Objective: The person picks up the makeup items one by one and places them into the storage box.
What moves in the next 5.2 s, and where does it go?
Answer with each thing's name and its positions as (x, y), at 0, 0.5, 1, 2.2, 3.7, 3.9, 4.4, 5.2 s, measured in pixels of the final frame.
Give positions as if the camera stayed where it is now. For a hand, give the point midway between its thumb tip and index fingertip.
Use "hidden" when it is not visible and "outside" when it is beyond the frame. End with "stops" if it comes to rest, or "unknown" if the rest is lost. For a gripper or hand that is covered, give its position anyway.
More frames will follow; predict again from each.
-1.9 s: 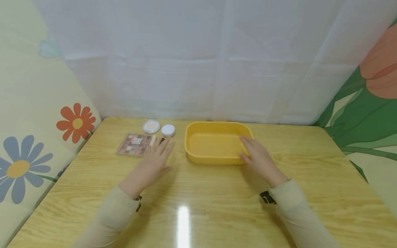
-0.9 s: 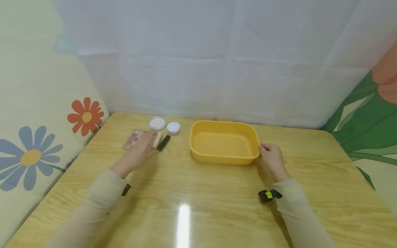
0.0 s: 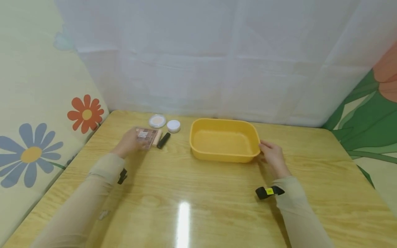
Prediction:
black lipstick tube: (164, 141) (164, 141) (164, 141) (164, 141) (164, 141) (165, 141) (169, 142) (177, 144)

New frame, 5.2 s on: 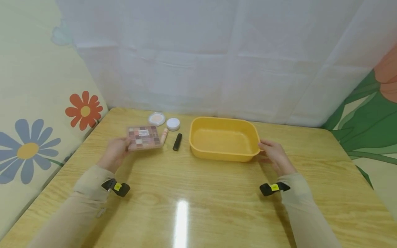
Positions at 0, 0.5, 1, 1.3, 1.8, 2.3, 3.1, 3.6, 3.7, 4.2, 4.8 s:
eyeshadow palette: (144, 138) (150, 140) (158, 140) (163, 140) (170, 139) (179, 138) (188, 137) (195, 138) (196, 138) (202, 135) (208, 136)
left hand: (130, 138) (135, 140) (145, 140) (149, 140) (157, 139) (166, 137) (177, 136) (183, 134) (183, 133) (192, 132) (200, 134)

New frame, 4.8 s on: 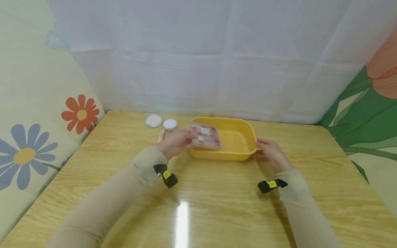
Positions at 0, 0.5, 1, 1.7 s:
eyeshadow palette: (205, 136) (209, 136) (214, 134) (219, 136)
left hand: (197, 134) (202, 134) (207, 132) (215, 132)

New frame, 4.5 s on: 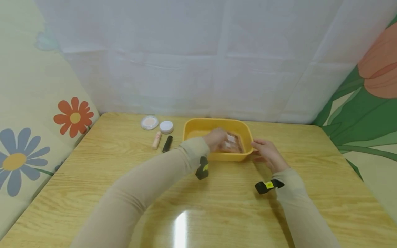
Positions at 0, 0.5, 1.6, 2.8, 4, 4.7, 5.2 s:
left hand: (231, 141) (228, 141) (224, 140) (196, 132) (168, 129) (156, 126) (149, 125)

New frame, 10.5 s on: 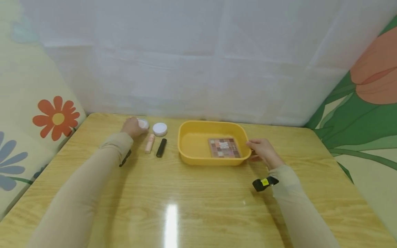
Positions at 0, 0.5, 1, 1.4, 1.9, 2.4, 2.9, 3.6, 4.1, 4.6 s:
round white compact with pink powder: (141, 125) (140, 125) (139, 125) (140, 126) (143, 126) (146, 127) (150, 128) (156, 130) (161, 131) (168, 131)
left hand: (142, 128) (141, 129) (140, 129) (141, 130) (144, 131) (149, 133) (152, 134) (157, 135) (164, 137) (169, 136)

